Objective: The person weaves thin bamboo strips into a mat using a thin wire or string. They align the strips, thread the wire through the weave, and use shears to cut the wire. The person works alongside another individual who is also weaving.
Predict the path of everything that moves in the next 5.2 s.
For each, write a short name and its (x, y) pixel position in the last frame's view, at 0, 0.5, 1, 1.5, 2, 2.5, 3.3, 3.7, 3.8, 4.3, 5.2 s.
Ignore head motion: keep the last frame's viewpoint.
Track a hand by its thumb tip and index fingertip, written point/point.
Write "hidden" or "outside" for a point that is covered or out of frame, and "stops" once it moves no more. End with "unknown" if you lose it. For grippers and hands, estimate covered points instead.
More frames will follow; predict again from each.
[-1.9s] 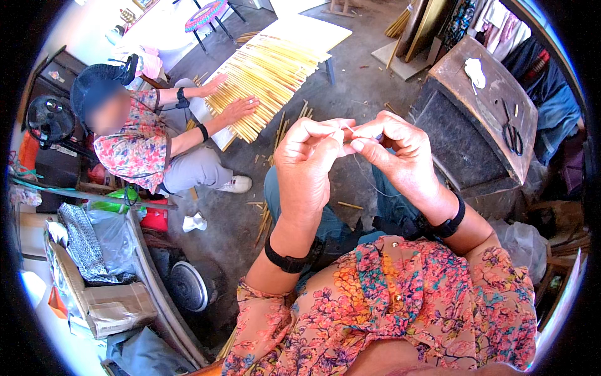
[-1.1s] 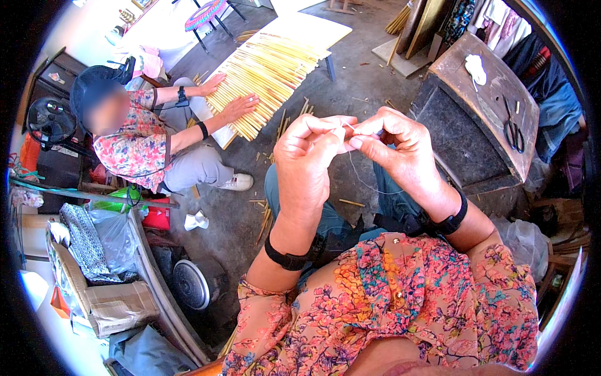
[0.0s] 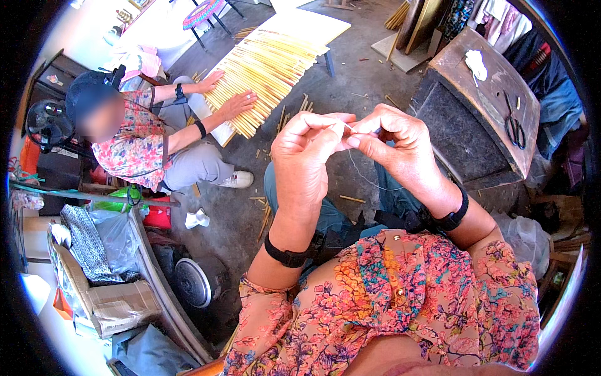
white thread with needle: (359, 173) (359, 174) (361, 178) (364, 179) (359, 183) (360, 186) (354, 186) (353, 186) (351, 188) (356, 182) (462, 142)
left hand: (336, 126)/(339, 124) (340, 127)/(344, 122) (348, 134)/(355, 133) (355, 135)/(358, 133) (344, 136)/(347, 131) (342, 139)/(343, 134) (338, 138)/(340, 131) (332, 138)/(337, 132) (332, 136)/(337, 132) (326, 117)/(331, 115) (374, 171)/(376, 175)
right hand: (355, 141)/(357, 139) (351, 144)/(356, 142) (364, 130)/(359, 124) (365, 132)/(372, 124) (358, 135)/(360, 135) (357, 139)/(353, 127) (352, 147)/(354, 147) (354, 147)/(354, 147) (354, 144)/(353, 144) (351, 136)/(350, 136) (552, 109)/(551, 105)

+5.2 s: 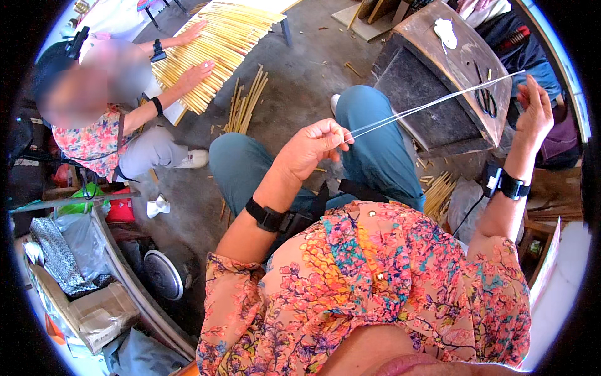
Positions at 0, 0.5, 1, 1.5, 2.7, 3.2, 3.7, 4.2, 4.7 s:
white thread with needle: (434, 102) (428, 109) (432, 124) (438, 126) (408, 91) (338, 140) (324, 145) (327, 146) (344, 137)
left hand: (338, 133)/(340, 138) (334, 125)/(335, 127) (346, 144)/(345, 147) (359, 137)/(360, 142) (291, 96)/(291, 96) (262, 101)/(264, 89) (304, 111)/(308, 86) (316, 114)/(318, 96) (331, 119)/(331, 120)
right hand: (529, 80)/(528, 77) (532, 105)/(531, 103) (537, 114)/(537, 112) (538, 114)/(537, 111) (527, 116)/(526, 114) (419, 97)/(415, 77) (315, 117)/(309, 111) (326, 108)/(338, 109) (333, 111)/(335, 117)

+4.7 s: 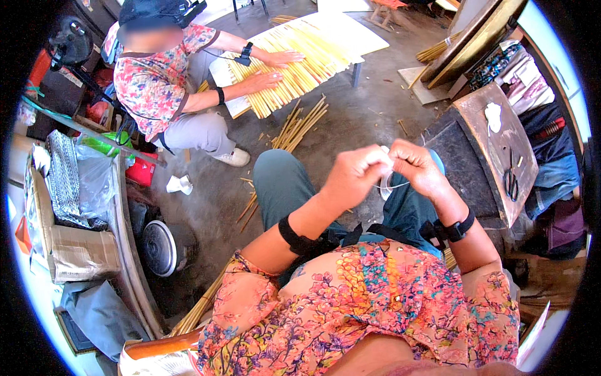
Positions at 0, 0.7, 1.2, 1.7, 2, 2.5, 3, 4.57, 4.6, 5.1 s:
white thread with needle: (391, 186) (373, 181) (373, 181) (369, 181) (303, 164) (294, 107) (304, 97) (347, 111) (348, 112) (377, 89)
yellow bamboo strip mat: (291, 64) (291, 64) (291, 64) (291, 64) (291, 64) (291, 64) (291, 64) (295, 77) stops
left hand: (386, 167)/(386, 168) (365, 160)/(365, 164) (361, 160)/(361, 164) (354, 162)/(354, 167) (268, 119)/(269, 120) (197, 103)/(201, 103) (226, 103)/(229, 103) (259, 116)/(264, 117) (260, 116)/(266, 118) (271, 119)/(276, 121)
right hand: (388, 161)/(388, 167) (380, 169)/(394, 168) (380, 159)/(384, 156) (385, 139)/(381, 135) (331, 168)/(328, 180) (382, 107)/(385, 118) (375, 81)/(380, 85) (374, 66)/(374, 67) (375, 65)/(375, 67) (416, 18)/(414, 23)

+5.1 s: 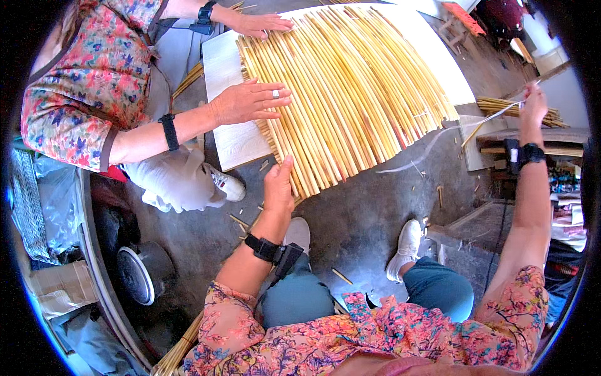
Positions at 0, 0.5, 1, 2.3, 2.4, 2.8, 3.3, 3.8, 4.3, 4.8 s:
white thread with needle: (441, 133) hidden hidden (386, 120) (384, 121) (382, 122) (385, 122) (478, 106) (497, 184) (508, 211)
yellow bamboo strip mat: (343, 96) (346, 94) (333, 94) (337, 97) (335, 99) (327, 99) (333, 104) (343, 99) (350, 96) (349, 91)
left hand: (288, 158)/(295, 156) (294, 157)/(302, 160) (298, 157)/(303, 160) (295, 153)/(304, 158) (289, 152)/(305, 158) (286, 154)/(308, 160) (302, 161)/(307, 165) (298, 162)/(302, 161) stops
right hand: (531, 79)/(525, 83) (344, 64)/(347, 60) (342, 67)/(343, 59) (313, 141)/(312, 133) (313, 140)/(314, 134) (314, 139)/(315, 135) (312, 137)/(315, 133) (531, 87)/(528, 87) (557, 155)/(554, 159) (552, 174)/(549, 179)

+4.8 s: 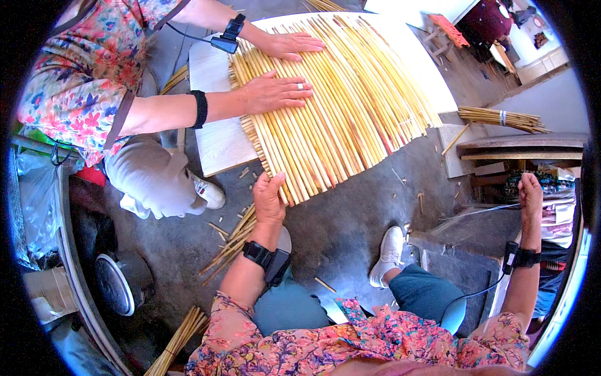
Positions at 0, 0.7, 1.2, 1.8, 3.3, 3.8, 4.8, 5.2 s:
white thread with needle: (484, 211) (418, 174) (406, 172) hidden (367, 169) hidden hidden hidden
yellow bamboo strip mat: (331, 103) (324, 101) (310, 80) outside (299, 83) (303, 80) (297, 80) (297, 80)
left hand: (280, 173)/(282, 167) (279, 173)/(281, 168) (231, 127)/(237, 121) outside (291, 182)/(287, 156) (318, 126)/(319, 95) (346, 111)/(339, 79) unknown
right hand: (525, 173)/(523, 178) (450, 135)/(452, 142) (466, 154)/(466, 161) (551, 258)/(549, 261) (363, 121)/(366, 120) (402, 103)/(401, 104) (368, 91)/(371, 86) (417, 81)/(416, 79)

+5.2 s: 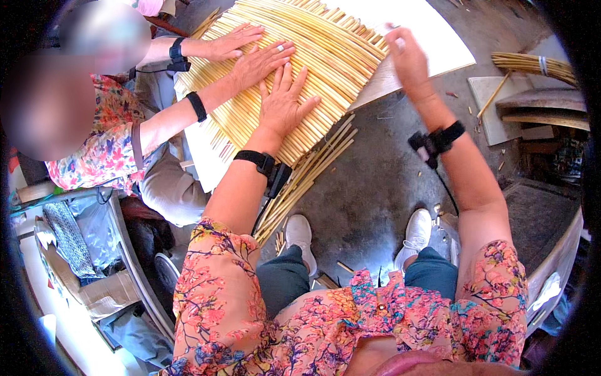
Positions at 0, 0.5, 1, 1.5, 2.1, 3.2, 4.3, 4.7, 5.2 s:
right hand: (385, 41)/(385, 39) (330, 75)/(334, 70) (329, 81)/(332, 79) (316, 84)/(322, 83) (309, 95)/(312, 95) (320, 171)/(321, 168) (286, 156)/(287, 154) (286, 171)/(286, 167) (289, 170)/(290, 166)

